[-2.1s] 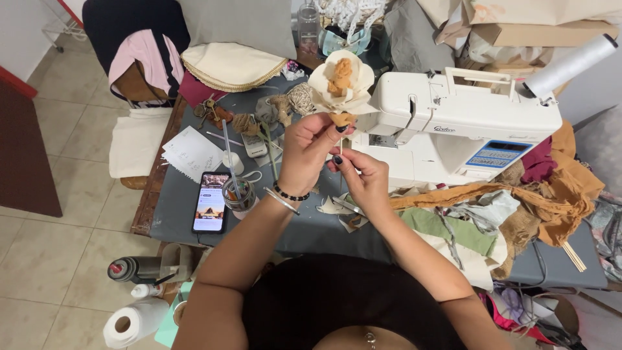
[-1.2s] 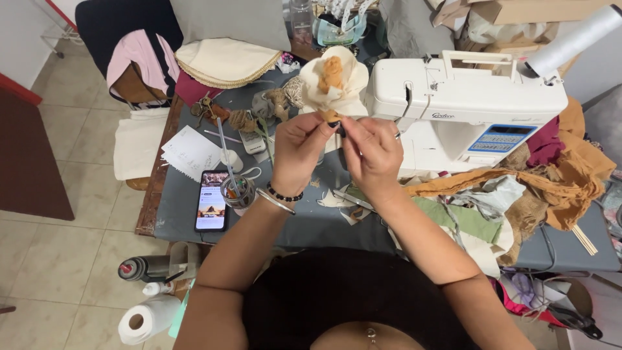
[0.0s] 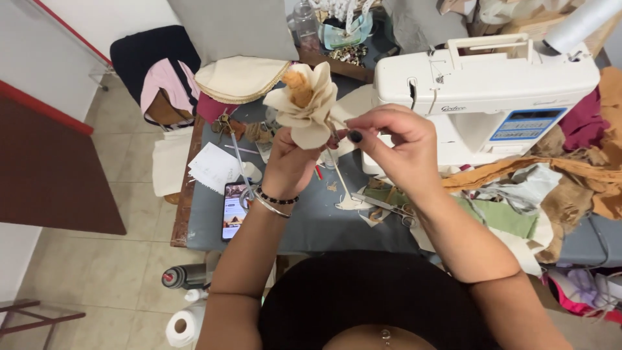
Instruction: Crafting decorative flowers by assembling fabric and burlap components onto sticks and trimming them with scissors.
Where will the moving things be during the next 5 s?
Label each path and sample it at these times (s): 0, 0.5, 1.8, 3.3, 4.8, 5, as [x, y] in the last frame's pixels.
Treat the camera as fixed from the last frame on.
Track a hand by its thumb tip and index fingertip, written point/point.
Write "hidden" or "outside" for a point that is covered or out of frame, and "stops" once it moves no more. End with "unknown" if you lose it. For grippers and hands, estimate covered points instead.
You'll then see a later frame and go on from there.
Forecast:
cream and orange fabric flower on a stick: [304, 105] [311, 118] [286, 70] [293, 80] [295, 99] [249, 80]
left hand: [329, 139]/[335, 138] [324, 141]/[330, 140] [287, 104]/[286, 104] [299, 111]/[297, 107] [293, 126]/[291, 119] [263, 109]/[259, 100]
right hand: [348, 130]/[351, 120] [353, 129]/[355, 123] [315, 132]/[316, 125] [304, 109]/[304, 113] [311, 118]/[314, 110] [307, 133]/[307, 120]

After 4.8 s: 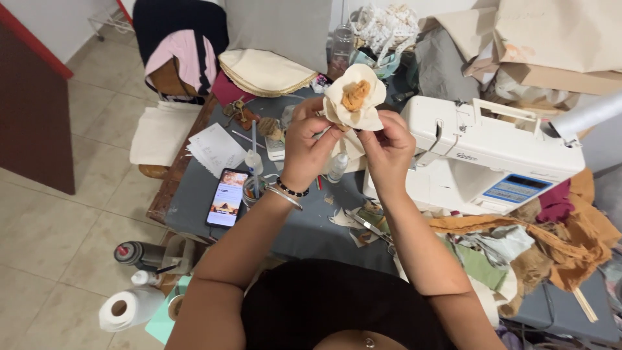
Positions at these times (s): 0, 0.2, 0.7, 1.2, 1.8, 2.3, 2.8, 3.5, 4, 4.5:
cream and orange fabric flower on a stick: [353, 100] [317, 70] outside [285, 46] [340, 86] [339, 105] [332, 111] [316, 129] [272, 128] [113, 100]
left hand: [344, 125]/[343, 118] [320, 101]/[317, 91] [237, 23]/[236, 7] [302, 85]/[308, 82] [349, 122]/[352, 113] [357, 136]/[354, 130] [346, 137]/[347, 137] [323, 159]/[325, 163] [280, 146]/[283, 135] [123, 112]/[121, 89]
right hand: [360, 122]/[366, 117] [349, 135]/[353, 123] [302, 200]/[296, 195] [324, 161]/[329, 140] [351, 134]/[358, 121] [356, 144]/[357, 134] [347, 152]/[352, 146] [326, 158]/[339, 160] [286, 173]/[288, 166] [270, 205]/[263, 212]

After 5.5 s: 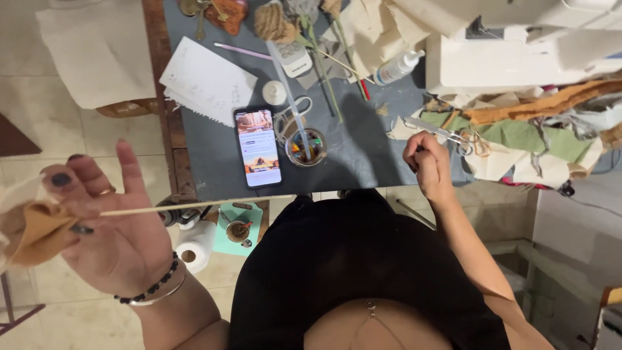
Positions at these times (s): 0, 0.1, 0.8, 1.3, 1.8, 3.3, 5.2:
cream and orange fabric flower on a stick: [27, 226] [39, 228] [225, 132] [338, 13] outside [345, 14] hidden
ball of twine: outside outside outside outside hidden [387, 45] outside
left hand: [66, 226]/[53, 184] [85, 226]/[66, 184] [256, 168]/[256, 132] [383, 64]/[381, 33] outside [373, 48]/[368, 29] unknown
right hand: [419, 157]/[413, 157] [421, 158]/[414, 161] outside outside outside outside outside

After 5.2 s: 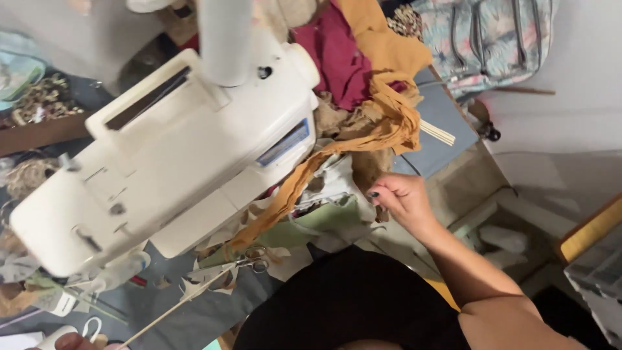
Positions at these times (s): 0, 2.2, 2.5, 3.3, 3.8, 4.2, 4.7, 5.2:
cream and orange fabric flower on a stick: hidden [263, 292] [273, 302] [312, 151] [300, 153] [304, 143] [325, 154] [328, 159]
frayed burlap piece: [367, 165] [380, 162] [375, 143] [368, 150] [369, 150] [368, 156] [386, 171] [392, 162]
right hand: [371, 187]/[373, 202] [388, 202]/[373, 196] [367, 229]/[338, 208] [375, 144]/[375, 106] [377, 107]/[365, 106] [388, 122]/[369, 105] [405, 127]/[401, 128] [421, 117]/[405, 119]

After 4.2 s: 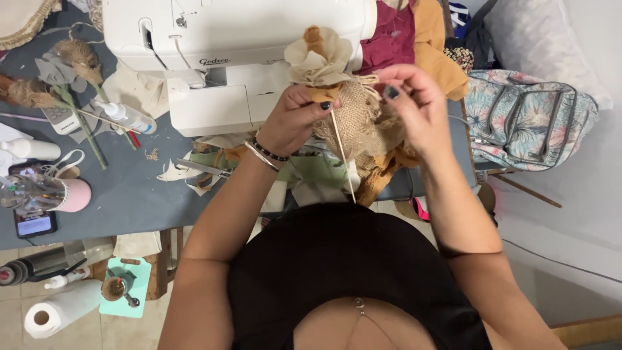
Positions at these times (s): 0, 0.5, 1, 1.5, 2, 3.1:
cream and orange fabric flower on a stick: [319, 61] [328, 79] [328, 88] [337, 92] [311, 82] [394, 103]
frayed burlap piece: [358, 119] [365, 133] [373, 130] [368, 142] [364, 133] [373, 46]
left hand: [335, 105]/[339, 102] [339, 124]/[346, 114] [339, 132]/[346, 120] [348, 130]/[357, 122] [335, 122]/[338, 117] [397, 128]/[398, 92]
right hand: [382, 91]/[376, 76] [391, 89]/[388, 90] [401, 70]/[393, 84] [380, 118]/[373, 118] [412, 101]/[404, 101] outside

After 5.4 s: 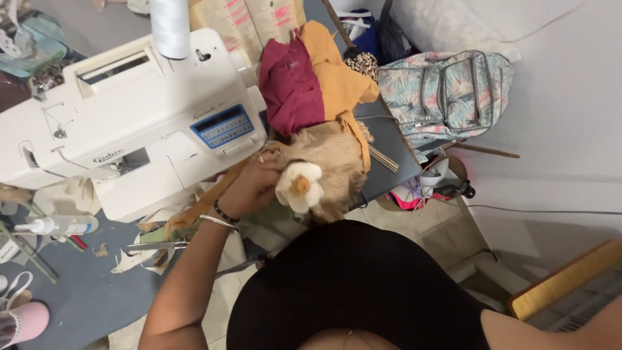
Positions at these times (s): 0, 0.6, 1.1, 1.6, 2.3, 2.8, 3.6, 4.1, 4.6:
cream and orange fabric flower on a stick: [299, 187] [200, 113] [232, 130] [187, 126] [190, 115] [221, 104] [230, 104] [319, 146] [205, 89]
frayed burlap piece: [328, 165] [319, 163] [319, 163] [319, 163] [319, 163] [319, 163] [319, 163] [316, 186] [314, 195]
left hand: [294, 189]/[287, 190] [252, 143]/[248, 131] [295, 160]/[297, 158] [233, 161]/[236, 163] [232, 157]/[243, 155] [226, 148]/[235, 166] [241, 136]/[254, 156] [257, 177]/[270, 178] [209, 142]/[216, 142]
right hand: [491, 5]/outside [475, 6]/outside unknown

